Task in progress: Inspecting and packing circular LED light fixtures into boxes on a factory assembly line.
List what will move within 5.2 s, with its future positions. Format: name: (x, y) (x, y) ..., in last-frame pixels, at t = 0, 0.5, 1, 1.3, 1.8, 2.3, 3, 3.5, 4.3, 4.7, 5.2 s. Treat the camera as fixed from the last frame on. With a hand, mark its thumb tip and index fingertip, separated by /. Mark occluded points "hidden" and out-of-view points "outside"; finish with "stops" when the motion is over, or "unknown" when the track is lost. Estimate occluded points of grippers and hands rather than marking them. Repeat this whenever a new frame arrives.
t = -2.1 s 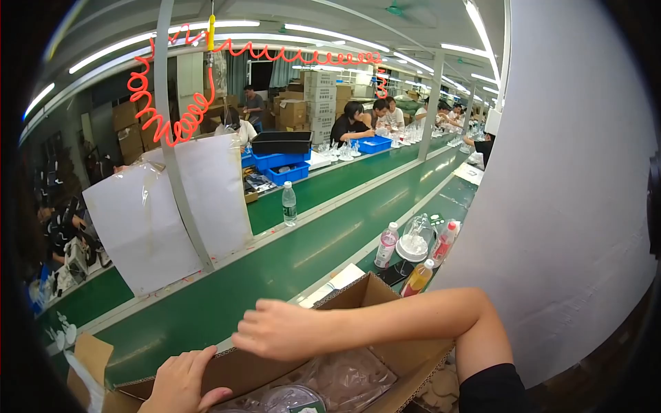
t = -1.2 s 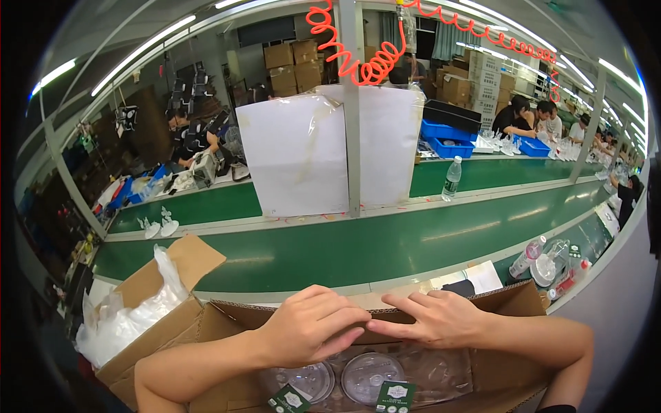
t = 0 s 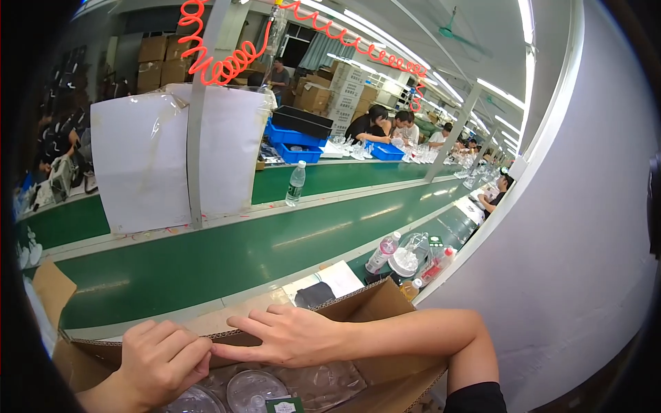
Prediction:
right hand: (260, 349)/(211, 342) (258, 346)/(209, 342) (259, 345)/(208, 343) (260, 343)/(209, 341) (258, 345)/(208, 336) (257, 346)/(207, 332) (256, 346)/(209, 329) (258, 345)/(208, 330) (258, 344)/(210, 326) stops

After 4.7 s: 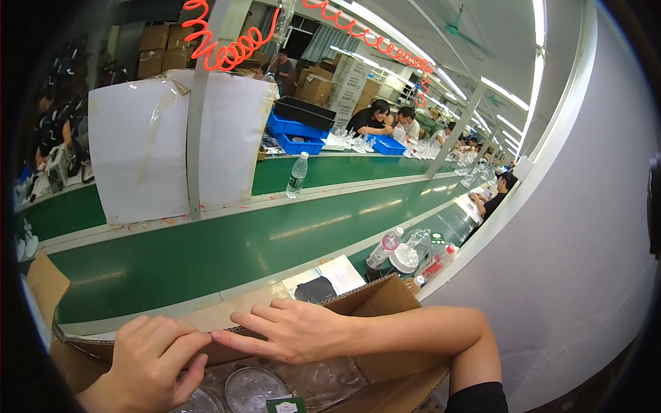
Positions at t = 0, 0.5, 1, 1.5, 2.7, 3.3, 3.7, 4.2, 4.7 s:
left hand: (199, 359)/(204, 341) (199, 359)/(202, 345) (199, 358)/(205, 340) (197, 356)/(205, 343) (199, 361)/(208, 352) stops

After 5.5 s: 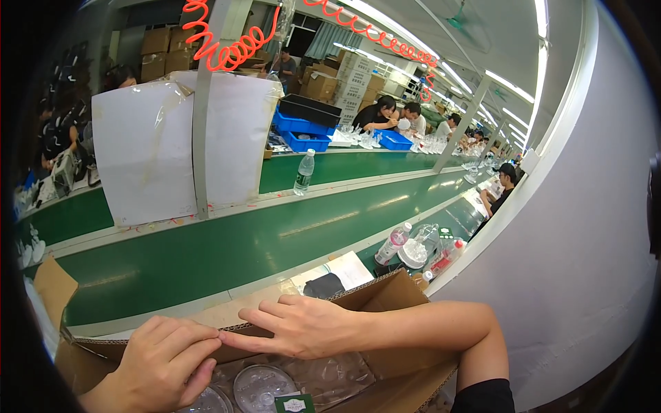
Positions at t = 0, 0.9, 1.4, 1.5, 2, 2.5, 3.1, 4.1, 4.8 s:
left hand: (210, 362)/(214, 347) outside/(223, 405) (181, 401)/(183, 402) (181, 403)/(183, 403) (179, 408)/(183, 405) outside (183, 409)/(191, 403) (186, 405)/(186, 404) (182, 407)/(183, 405)
right hand: (271, 339)/(220, 328) (273, 339)/(220, 335) (277, 341)/(230, 332) (278, 342)/(230, 332) (280, 344)/(233, 330) (278, 344)/(236, 330) (275, 341)/(227, 329) (279, 343)/(234, 329) (279, 343)/(234, 329)

